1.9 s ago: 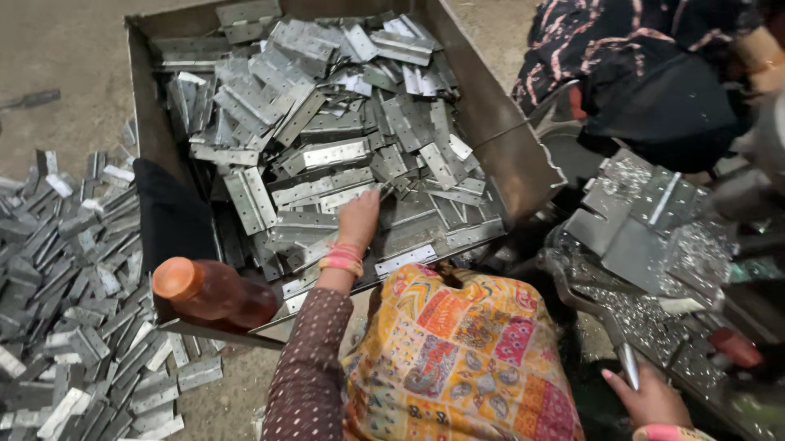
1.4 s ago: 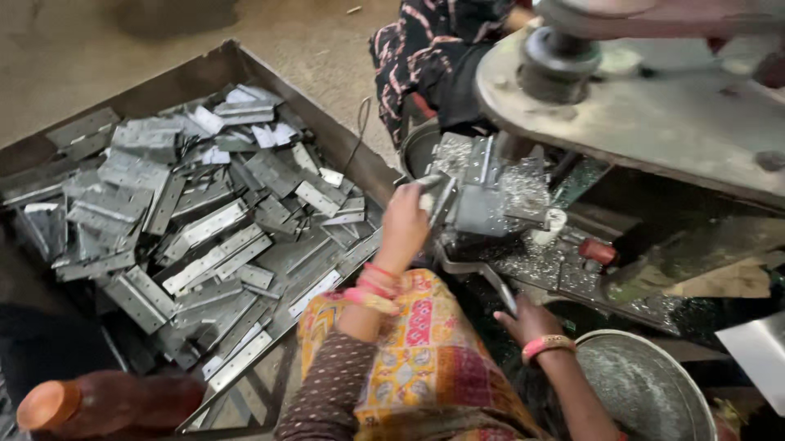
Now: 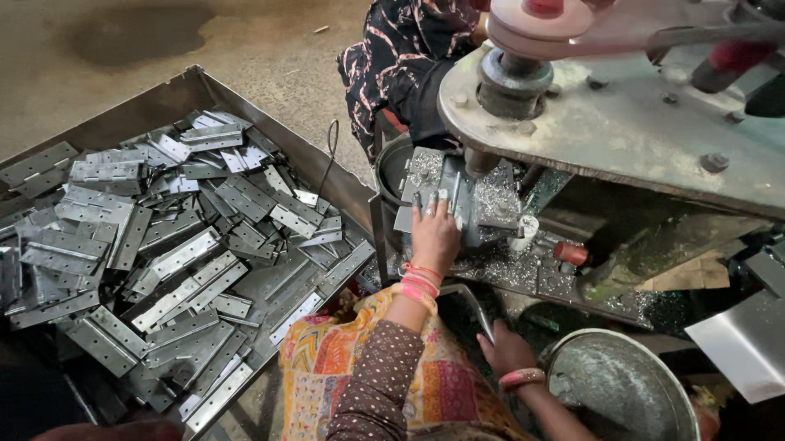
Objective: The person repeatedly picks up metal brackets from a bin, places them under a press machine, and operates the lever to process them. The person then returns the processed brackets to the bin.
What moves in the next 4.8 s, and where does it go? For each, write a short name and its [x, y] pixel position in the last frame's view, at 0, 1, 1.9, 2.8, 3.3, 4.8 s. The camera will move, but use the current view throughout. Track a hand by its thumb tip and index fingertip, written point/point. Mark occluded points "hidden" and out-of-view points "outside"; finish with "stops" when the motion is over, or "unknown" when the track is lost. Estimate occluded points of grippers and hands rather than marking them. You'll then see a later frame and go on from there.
steel hinge bracket: [451, 196] [452, 190] [450, 230] [439, 221] [441, 209] [445, 196]
bent steel press lever: [476, 307] [472, 289] [471, 286] [464, 280] [468, 280] [469, 297]
left hand: [453, 224]/[449, 218] [453, 223]/[450, 217] [452, 260]/[447, 246] [440, 247]/[424, 234] [457, 237]/[441, 231] [444, 230]/[441, 225]
right hand: [480, 332]/[495, 332] [475, 322]/[496, 309] [481, 287]/[504, 274] [477, 288]/[503, 271] [480, 293]/[504, 277] [469, 334]/[490, 317]

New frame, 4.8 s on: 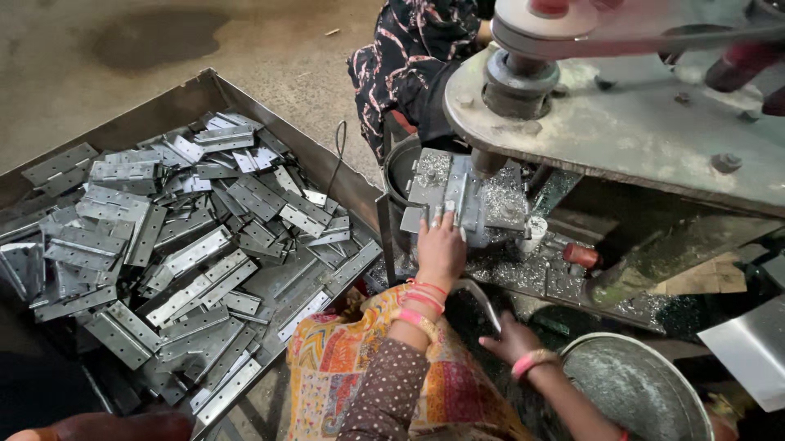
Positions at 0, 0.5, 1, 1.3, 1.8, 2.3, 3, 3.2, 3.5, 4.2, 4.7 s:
steel hinge bracket: [460, 201] [463, 194] [458, 179] [426, 223] hidden hidden hidden hidden hidden hidden hidden
steel hinge bracket: hidden hidden hidden hidden [211, 318] [205, 316] [416, 210] [450, 223] [460, 208] [461, 201] [461, 201]
bent steel press lever: [482, 301] [484, 314] [483, 313] [509, 300] [524, 281] [523, 280] [486, 293] stops
left hand: [459, 235]/[455, 230] [464, 235]/[461, 233] [459, 213]/[459, 212] [442, 245]/[439, 238] [210, 311]/[209, 300] [202, 325]/[207, 310] [400, 227]/[409, 204] [458, 257]/[447, 243] [462, 238]/[456, 228] [463, 234]/[461, 227] [459, 233]/[454, 228]
right hand: [483, 339]/[503, 323] [482, 346]/[500, 333] [485, 344]/[501, 341] [495, 316]/[518, 299] [513, 307]/[535, 298] [519, 311]/[531, 287] [489, 324]/[512, 318] stops

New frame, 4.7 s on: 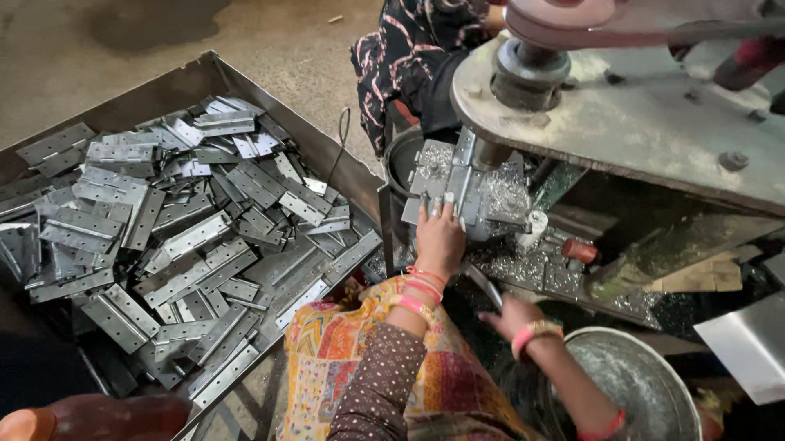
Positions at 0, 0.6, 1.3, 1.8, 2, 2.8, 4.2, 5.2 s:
steel hinge bracket: [460, 192] [462, 183] [463, 173] [464, 172] [462, 205] [449, 213] [462, 194] [468, 179]
bent steel press lever: [485, 285] [484, 284] [485, 284] [484, 291] [483, 286] [480, 282] [480, 302] [481, 303]
left hand: [457, 224]/[452, 219] [461, 223]/[458, 220] [462, 205]/[459, 205] [459, 210]/[461, 209] [465, 248]/[463, 238] [448, 230]/[438, 209] [460, 226]/[457, 224] [467, 211]/[465, 209]
right hand: [483, 318]/[507, 309] [483, 319]/[505, 309] [486, 320]/[507, 312] [483, 317]/[506, 316] [490, 296]/[514, 285] [494, 290]/[524, 275] [480, 332]/[498, 323] [482, 334]/[500, 325]

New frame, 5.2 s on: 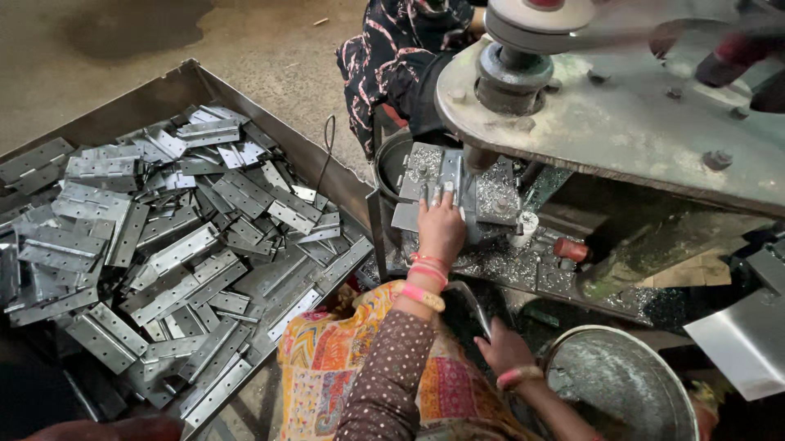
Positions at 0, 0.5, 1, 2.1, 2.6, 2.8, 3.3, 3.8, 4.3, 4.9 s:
steel hinge bracket: [456, 183] [452, 176] [414, 228] hidden hidden hidden hidden hidden hidden hidden
steel hinge bracket: hidden hidden hidden [206, 313] [207, 312] [220, 312] [233, 320] [376, 203] [424, 211] [453, 203]
bent steel press lever: [475, 305] [479, 291] [496, 298] [498, 276] [496, 278] [498, 281] [483, 288] [475, 287] [473, 289] [477, 293]
left hand: [457, 214]/[455, 212] [451, 209]/[450, 211] [439, 244]/[436, 234] [233, 320]/[234, 307] [242, 326]/[230, 309] [234, 323]/[231, 309] [211, 330]/[211, 311] [362, 190]/[346, 169] [431, 231]/[408, 201] [460, 228]/[449, 223]
right hand: [476, 335]/[494, 326] [478, 325]/[502, 315] [486, 316]/[503, 309] [505, 308]/[529, 308] [501, 311]/[524, 311] [502, 312]/[525, 313] [485, 319]/[508, 313] [477, 317]/[497, 311] stops

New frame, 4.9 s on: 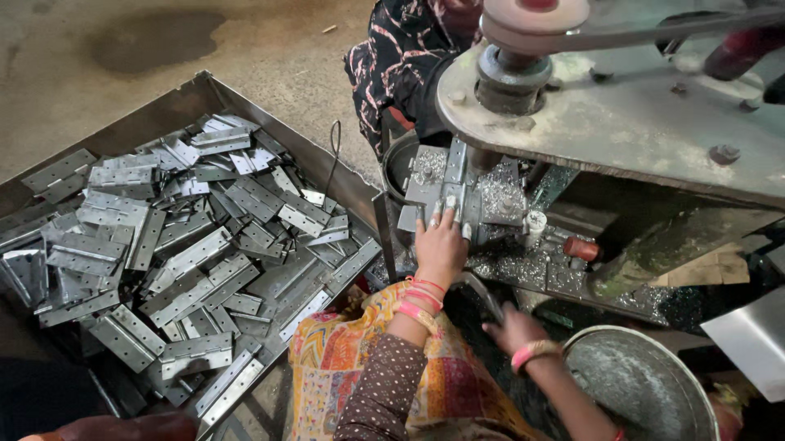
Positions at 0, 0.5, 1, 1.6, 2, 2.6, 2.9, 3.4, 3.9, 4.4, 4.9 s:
steel hinge bracket: [457, 206] [455, 200] [456, 198] [460, 188] [461, 177] [458, 176] [459, 174] [458, 177] [459, 178] [457, 185] [462, 213]
left hand: [465, 230]/[454, 226] [463, 226]/[456, 222] [458, 235]/[455, 229] [462, 230]/[460, 226] [459, 214]/[458, 216] [456, 209]/[455, 211] [459, 207]/[453, 209] [456, 214]/[455, 212] [456, 214]/[454, 216] [461, 227]/[455, 227] [477, 247]/[475, 237]
right hand: [485, 326]/[505, 317] [486, 318]/[508, 308] [486, 333]/[505, 320] [485, 330]/[505, 317] [485, 335]/[504, 334] [485, 332]/[504, 327] [484, 331]/[505, 323] [481, 338]/[499, 337] [484, 334]/[504, 330] [488, 308]/[509, 301] [495, 291]/[522, 274]

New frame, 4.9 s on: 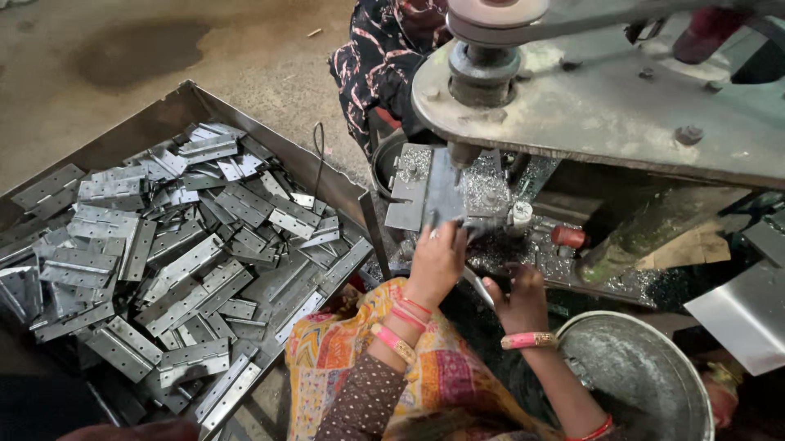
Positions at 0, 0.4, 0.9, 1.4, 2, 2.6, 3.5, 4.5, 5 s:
steel hinge bracket: [446, 206] [442, 206] [447, 206] [446, 201] [443, 190] [448, 182] [355, 259] hidden hidden
steel hinge bracket: hidden hidden hidden hidden hidden hidden [191, 361] [233, 322] [433, 204]
bent steel press lever: [476, 282] [473, 279] [478, 286] [477, 286] [476, 290] [476, 296] [494, 271] [497, 280] [482, 286]
left hand: [464, 238]/[461, 229] [448, 222]/[438, 206] [453, 231]/[447, 219] [444, 235]/[441, 227] [447, 228]/[442, 221] [453, 225]/[449, 225] [367, 268]/[364, 257] [248, 330]/[253, 316] [449, 227]/[446, 223]
right hand: [485, 281]/[511, 263] [485, 284]/[511, 266] [478, 304]/[502, 282] [478, 319]/[498, 301] [480, 322]/[500, 308] [480, 324]/[497, 315] [499, 299]/[519, 296] [494, 304]/[506, 291] [485, 312]/[502, 303]

